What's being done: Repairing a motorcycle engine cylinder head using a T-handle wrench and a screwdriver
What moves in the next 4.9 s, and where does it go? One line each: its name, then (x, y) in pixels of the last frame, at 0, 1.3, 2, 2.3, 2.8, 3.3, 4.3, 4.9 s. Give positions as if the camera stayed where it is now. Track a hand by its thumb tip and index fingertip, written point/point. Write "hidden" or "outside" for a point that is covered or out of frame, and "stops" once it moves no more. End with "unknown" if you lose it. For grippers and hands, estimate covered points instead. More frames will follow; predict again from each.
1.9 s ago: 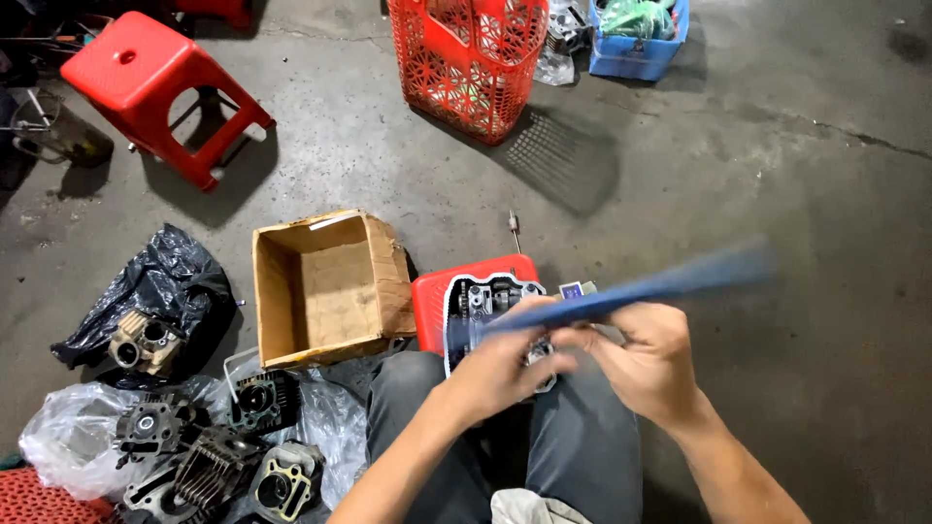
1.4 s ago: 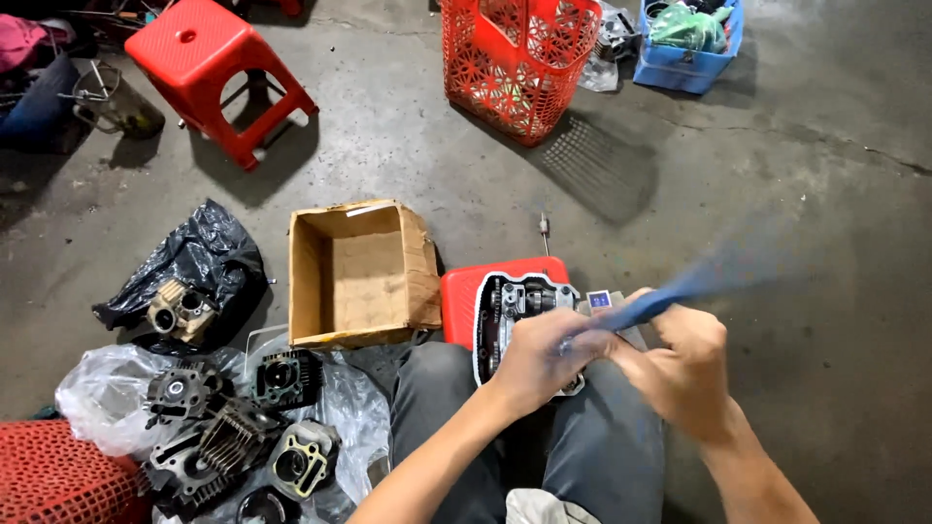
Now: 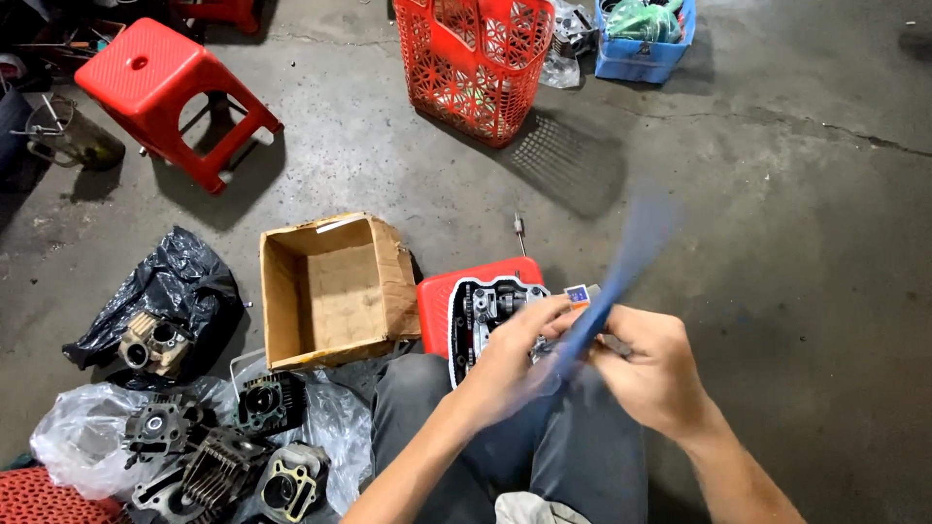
blue T-handle socket wrench: (590, 323) (608, 323) (630, 273) (518, 204) (506, 214) (490, 211) (496, 227) (495, 232)
left hand: (565, 358)/(568, 320) (563, 365)/(578, 343) (560, 328)/(572, 311) (516, 276)/(514, 260) (499, 272)/(492, 261) (485, 274)/(491, 252) (468, 332)/(474, 288) (471, 337)/(476, 289)
right hand: (566, 353)/(560, 325) (557, 356)/(581, 305) (606, 349)/(625, 249) (641, 233)/(678, 148) (570, 215)/(560, 141) (512, 234)/(474, 157) (523, 234)/(476, 198) (520, 247)/(485, 214)

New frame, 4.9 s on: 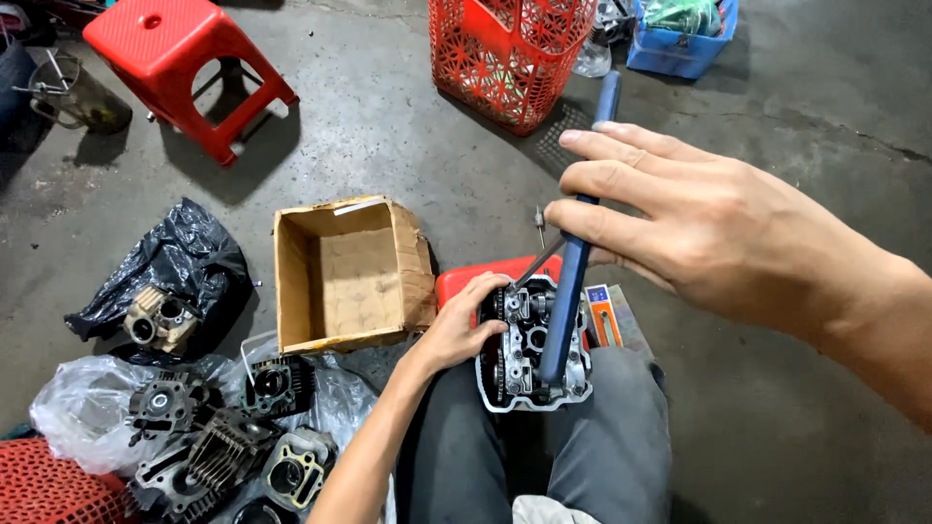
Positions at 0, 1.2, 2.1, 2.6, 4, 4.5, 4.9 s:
blue T-handle socket wrench: (572, 233) (734, 207) (790, 285) (763, 290) (676, 280) (712, 404) (732, 472)
left hand: (498, 332)/(507, 284) (487, 331)/(494, 279) (484, 331)/(497, 278) (485, 333)/(496, 279) (476, 255)/(498, 285) (479, 294)/(485, 279) (494, 340)/(500, 286)
right hand: (598, 251)/(562, 212) (768, 212)/(772, 183) (830, 299)/(836, 267) (803, 306)/(797, 274) (731, 293)/(721, 257) unknown

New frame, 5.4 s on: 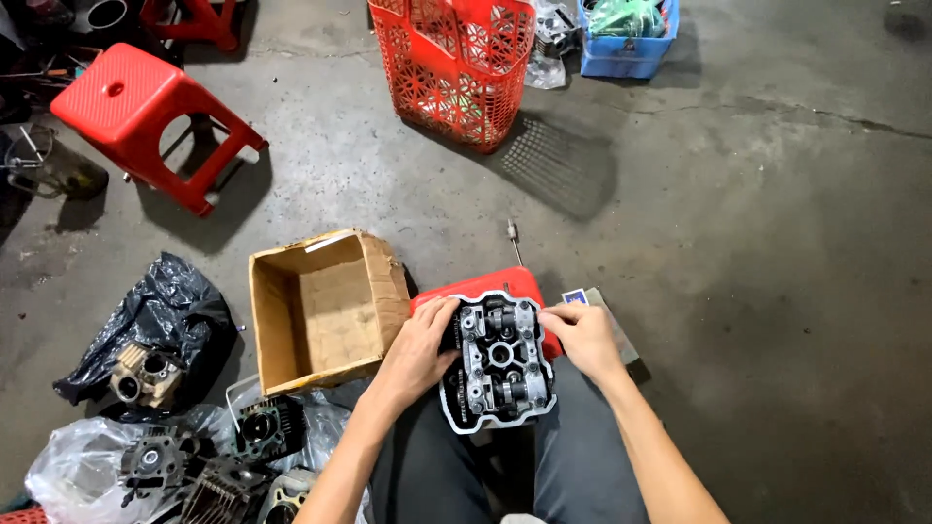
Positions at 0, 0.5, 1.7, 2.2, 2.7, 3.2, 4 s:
blue T-handle socket wrench: (686, 459) (686, 459) (686, 459) (686, 459) (686, 459) (743, 463) (724, 455)
silver cylinder head with camshafts: (498, 360) (499, 358) (502, 357) (474, 356) (480, 364) (486, 364) (500, 361)
left hand: (454, 357)/(459, 298) (454, 355)/(459, 298) (457, 353)/(461, 300) (439, 347)/(449, 294) (439, 359)/(447, 303) (440, 362)/(446, 307) (498, 327)/(506, 302)
right hand: (545, 319)/(544, 312) (540, 317)/(540, 313) (545, 319)/(544, 315) (691, 498)/(697, 504) unknown

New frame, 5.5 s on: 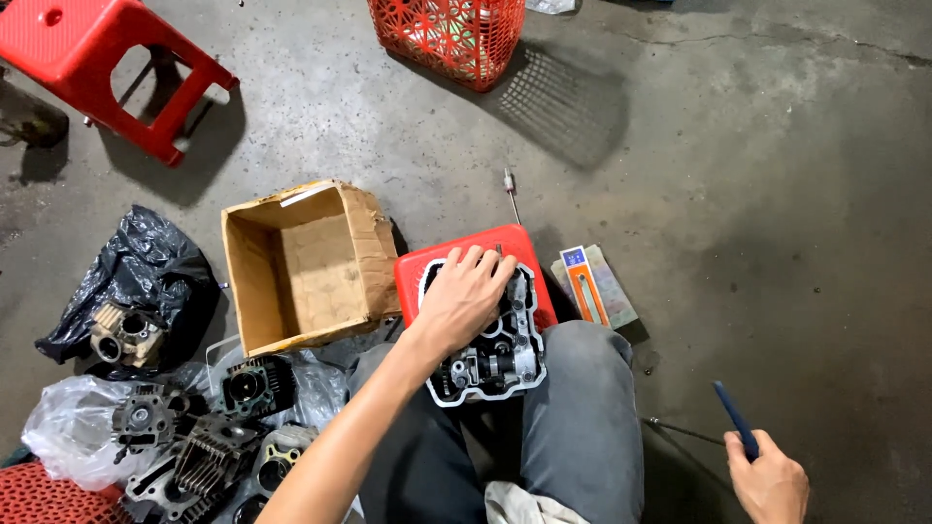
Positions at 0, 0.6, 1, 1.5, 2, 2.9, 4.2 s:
blue T-handle socket wrench: (722, 442) (724, 444) (868, 416) (655, 331) (474, 304) (410, 338) (496, 336)
left hand: (494, 289)/(506, 256) (496, 287)/(505, 257) (482, 295)/(483, 242) (470, 349)/(488, 299) (457, 324)/(465, 308) (392, 250)/(435, 245) (406, 246)/(438, 275)
right hand: (733, 439)/(738, 459) (734, 441)/(738, 456) (860, 423)/(873, 413) (758, 230)/(756, 237) (493, 323)/(458, 321) (452, 376)/(369, 308) (603, 298)/(565, 271)

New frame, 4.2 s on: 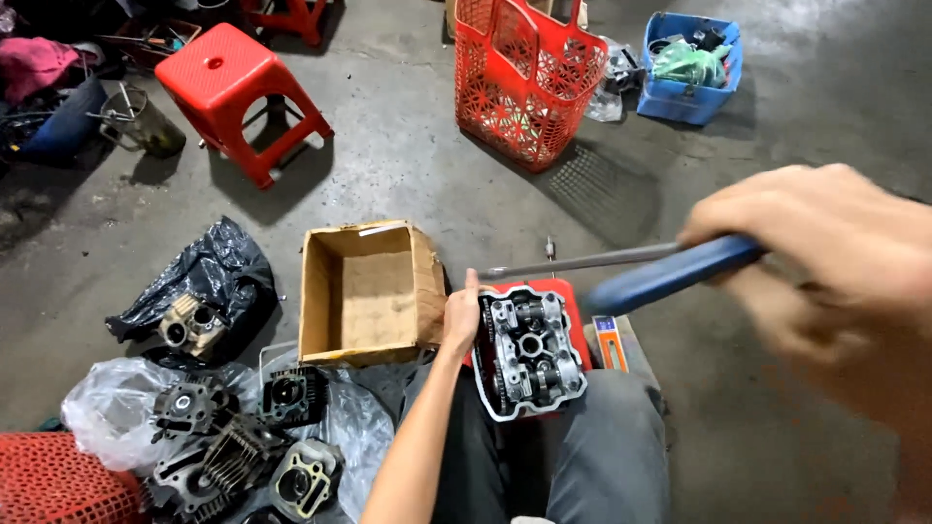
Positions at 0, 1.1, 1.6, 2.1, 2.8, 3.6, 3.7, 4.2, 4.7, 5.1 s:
blue T-handle socket wrench: (670, 255) (610, 251) (617, 260) (623, 261) (599, 243) (619, 263) (615, 264) (604, 269) (573, 265) (546, 263)
left hand: (472, 276)/(490, 308) (471, 281)/(498, 307) (475, 284)/(500, 313) (469, 284)/(497, 315) (481, 356)/(495, 304) (487, 353)/(496, 304) (486, 355)/(496, 304) (487, 355)/(496, 303) (487, 354)/(495, 303) (505, 337)/(516, 290)
right hand: (708, 270)/(691, 244) (642, 242)/(607, 222) (621, 296)/(618, 233) (588, 258)/(624, 251) (613, 232)/(605, 209) (642, 249)/(633, 252) (639, 251)/(626, 252) (620, 262)/(609, 259) (584, 257)/(579, 251) (561, 261)/(541, 253)

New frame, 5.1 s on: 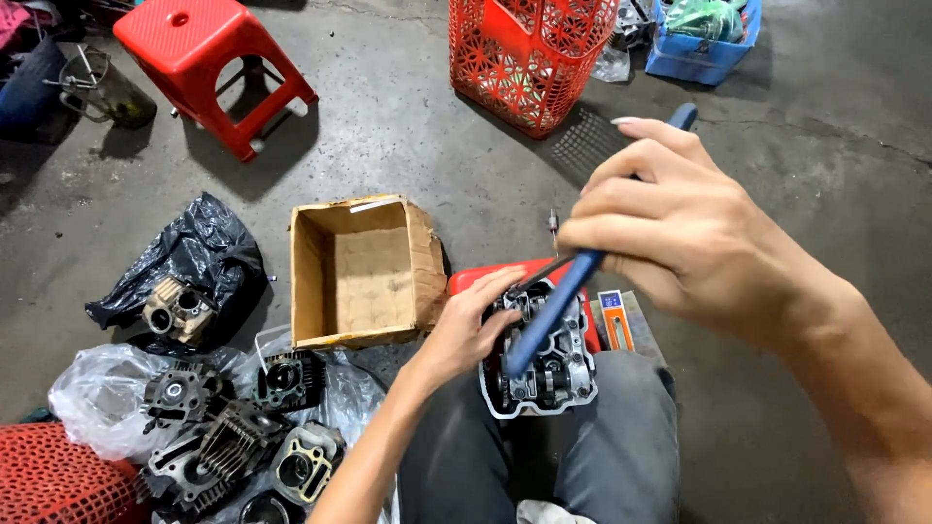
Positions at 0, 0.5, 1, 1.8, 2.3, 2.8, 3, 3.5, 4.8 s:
blue T-handle socket wrench: (575, 258) (562, 245) (554, 241) (554, 227) (823, 254) (755, 297) (726, 297) (664, 299) (663, 281)
left hand: (515, 324)/(527, 274) (524, 290)/(538, 266) (474, 251)/(515, 285) (470, 252)/(508, 284) (483, 343)/(492, 294) (489, 331)/(498, 280) (490, 331)/(499, 279) (582, 332)/(602, 289) (488, 253)/(521, 277)
right hand: (593, 255)/(570, 246) (592, 248)/(546, 226) (537, 286)/(541, 205) (523, 252)/(547, 187) (834, 257)/(845, 245) (772, 321)/(768, 294) (756, 317)/(741, 301) (700, 313)/(652, 264) (656, 324)/(660, 274)

